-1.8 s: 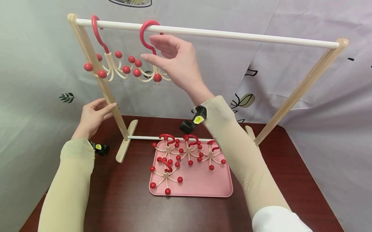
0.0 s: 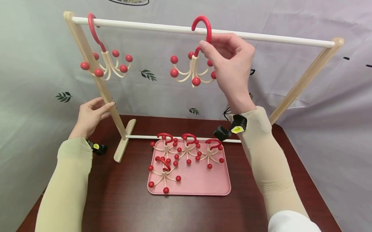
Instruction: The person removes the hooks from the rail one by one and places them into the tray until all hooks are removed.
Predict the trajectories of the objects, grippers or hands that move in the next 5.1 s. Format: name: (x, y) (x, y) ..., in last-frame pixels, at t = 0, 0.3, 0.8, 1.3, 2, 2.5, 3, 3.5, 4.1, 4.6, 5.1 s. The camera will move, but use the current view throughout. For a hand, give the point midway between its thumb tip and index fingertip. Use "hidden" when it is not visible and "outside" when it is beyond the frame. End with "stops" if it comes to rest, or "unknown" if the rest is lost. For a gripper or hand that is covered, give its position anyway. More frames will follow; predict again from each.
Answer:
red and cream multi-prong hook: (194, 61) (196, 78) (196, 118) (193, 149) (190, 174) (190, 177) stops
right hand: (200, 39) (202, 59) (202, 108) (198, 146) (194, 172) (192, 174) (193, 174) (194, 171) (201, 143) (195, 119) (171, 70)

